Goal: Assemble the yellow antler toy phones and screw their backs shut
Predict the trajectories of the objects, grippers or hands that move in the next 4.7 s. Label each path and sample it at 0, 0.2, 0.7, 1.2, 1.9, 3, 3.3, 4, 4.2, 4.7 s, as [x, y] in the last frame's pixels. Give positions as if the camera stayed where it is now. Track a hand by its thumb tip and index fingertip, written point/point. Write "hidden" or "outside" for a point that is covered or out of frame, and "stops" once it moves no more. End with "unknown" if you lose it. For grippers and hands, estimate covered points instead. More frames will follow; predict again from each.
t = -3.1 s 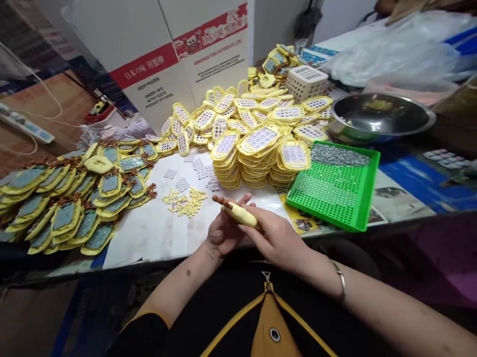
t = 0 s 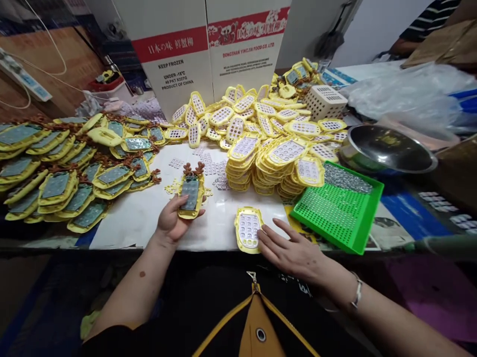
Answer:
yellow antler back shell with circuit board: [191, 195] [206, 212] [228, 226] [230, 224] [226, 224] [243, 214] [250, 212] [255, 214] [255, 227] [252, 223]
yellow front shell with keypad: [248, 229] [248, 226] [251, 226] [251, 226] [251, 226] [257, 215] [259, 215] [271, 214] [273, 228] [263, 229]
left hand: [188, 198]/[191, 183] [207, 213]/[214, 197] [238, 226]/[235, 213] [241, 224]/[235, 210] [233, 223]/[233, 216] [252, 205]/[243, 192] [258, 208]/[248, 191] [263, 213]/[255, 190] [263, 216]/[255, 196] [261, 216]/[256, 204]
right hand: [267, 244]/[258, 242] [268, 235]/[258, 229] [243, 223]/[237, 207] [243, 216]/[236, 207] [263, 219]/[259, 215] [252, 224]/[246, 202] [250, 224]/[246, 201] [260, 227]/[248, 204] [270, 236]/[246, 222] [256, 227]/[252, 230]

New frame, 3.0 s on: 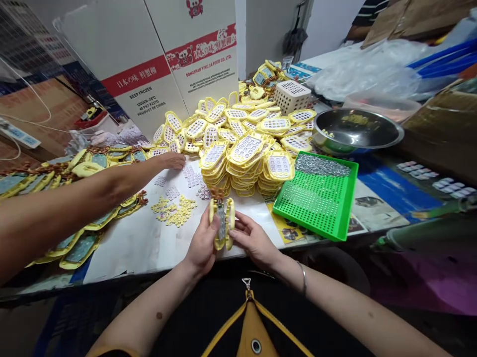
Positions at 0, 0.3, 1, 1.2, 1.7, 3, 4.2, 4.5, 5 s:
yellow antler back shell with circuit board: [218, 224] [225, 221] [232, 221] [231, 236] [229, 231] [239, 220] [239, 222] stops
yellow front shell with keypad: [230, 223] [233, 223] [240, 220] [240, 235] [234, 237] [237, 223] [234, 224] stops
left hand: [222, 214]/[219, 202] [229, 216]/[224, 199] [235, 220]/[230, 198] [233, 224]/[231, 204] [231, 224]/[232, 211] [235, 223]/[236, 211] [231, 230]/[238, 220] [234, 232]/[240, 222] [224, 232]/[227, 222]
right hand: [229, 233]/[227, 210] [226, 233]/[227, 209] [235, 235]/[226, 212] [243, 242]/[224, 232] [234, 235]/[234, 238] [243, 225]/[241, 217] [246, 227]/[248, 206] [241, 226]/[239, 220] [248, 224]/[248, 218]

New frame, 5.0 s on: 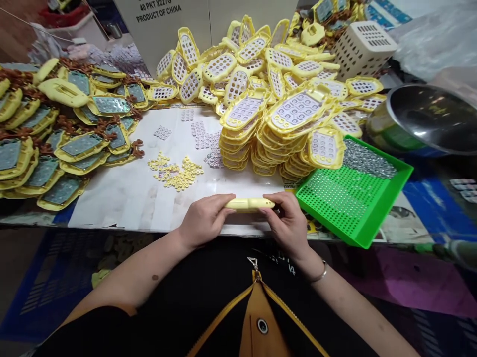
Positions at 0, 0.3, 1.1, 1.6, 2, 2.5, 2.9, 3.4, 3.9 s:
grey electric screwdriver: [462, 252] [462, 252] [462, 252] [462, 252] [462, 252] hidden outside outside hidden
yellow antler back shell with circuit board: [249, 203] [248, 204] [231, 183] [250, 201] [286, 216] [294, 216] [297, 216] [298, 217] [288, 226]
yellow front shell with keypad: [249, 208] [248, 209] [226, 189] [248, 208] [285, 219] [293, 219] [297, 219] [297, 219] [287, 229]
left hand: [232, 209]/[237, 198] [234, 209]/[237, 198] [225, 186]/[234, 182] unknown
right hand: [261, 205]/[263, 198] [260, 206]/[261, 198] [226, 216]/[233, 215] [254, 208]/[257, 212] unknown

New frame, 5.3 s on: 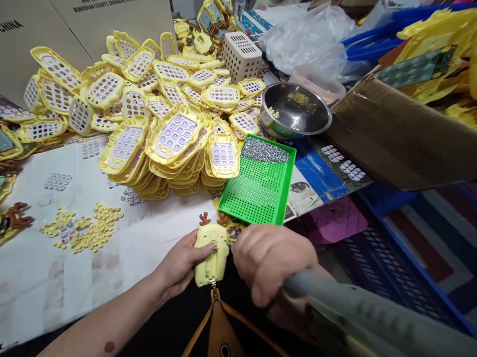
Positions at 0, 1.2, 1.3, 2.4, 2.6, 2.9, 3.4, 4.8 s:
grey electric screwdriver: [358, 315] [332, 204] [334, 205] [301, 252] [303, 255] [306, 259] [351, 208] [329, 277]
yellow antler back shell with circuit board: [211, 254] [202, 238] [202, 239] [203, 253] [201, 254] [201, 254] [196, 235] [196, 229]
yellow front shell with keypad: [211, 256] [202, 240] [202, 241] [203, 255] [202, 256] [201, 256] [196, 238] [197, 233]
left hand: [220, 245]/[221, 232] [207, 227]/[208, 216] [207, 228]/[208, 217] [213, 245]/[215, 235] [213, 248]/[214, 240] [214, 246]/[212, 240] [196, 225]/[197, 215] [193, 218]/[192, 213]
right hand: [316, 319]/[263, 309] [242, 209]/[243, 195] [242, 209]/[243, 196] [208, 271]/[206, 249] unknown

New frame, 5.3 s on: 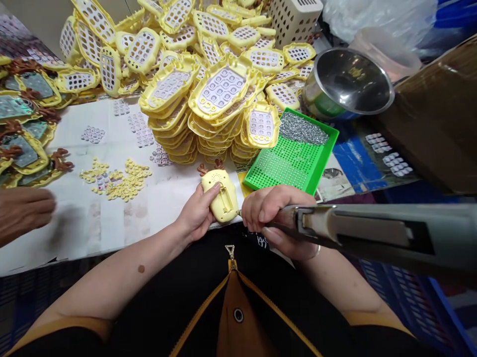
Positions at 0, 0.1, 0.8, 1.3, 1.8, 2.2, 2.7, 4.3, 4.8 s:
grey electric screwdriver: [369, 232] [371, 230] [471, 197] [456, 196] [445, 225] [392, 258] [381, 256] outside hidden
yellow antler back shell with circuit board: [221, 195] [220, 196] [231, 193] [230, 192] [228, 190] [229, 192] [228, 194] [195, 208] [152, 218]
yellow front shell with keypad: [221, 198] [220, 199] [230, 196] [229, 194] [228, 193] [229, 195] [229, 197] [191, 215] [153, 221]
left hand: [222, 184]/[219, 180] [223, 184]/[219, 180] [239, 192]/[228, 176] [236, 188]/[229, 176] [233, 188]/[225, 177] [236, 189]/[225, 179] [234, 189]/[225, 179] [177, 197]/[199, 191] [133, 230]/[148, 200]
right hand: [254, 235]/[267, 228] [252, 232]/[265, 226] [380, 182]/[383, 171] [353, 179]/[359, 169] [399, 206]/[411, 196] [309, 254]/[315, 237] [289, 258]/[291, 240] unknown

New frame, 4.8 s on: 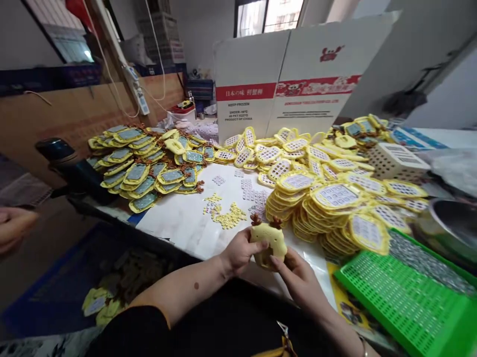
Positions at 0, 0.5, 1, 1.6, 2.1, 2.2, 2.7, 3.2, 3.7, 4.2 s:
yellow antler back shell with circuit board: [268, 244] [122, 216] hidden hidden hidden hidden hidden hidden hidden hidden
yellow front shell with keypad: [268, 247] [123, 218] hidden hidden hidden hidden hidden hidden hidden hidden
bunch of yellow antler shells with circuit boards: [140, 182] [140, 182] [140, 182] [148, 181] [143, 193] [143, 194] [142, 195] [146, 195] [158, 197] [160, 198]
left hand: [271, 242]/[268, 230] [117, 210]/[109, 209] [179, 175]/[167, 166] [165, 171]/[158, 166] [119, 186]/[129, 181] [114, 186]/[128, 180] [116, 183]/[130, 179] [125, 186]/[134, 180] [138, 196]/[146, 189] [142, 202]/[142, 199]
right hand: [270, 260]/[264, 246] [261, 265]/[254, 262] [247, 259]/[243, 263] [192, 184]/[197, 175] [151, 205]/[139, 179] [150, 207]/[136, 181] [148, 207]/[137, 182] [154, 206]/[146, 180] [162, 207]/[159, 182] [171, 205]/[164, 182]

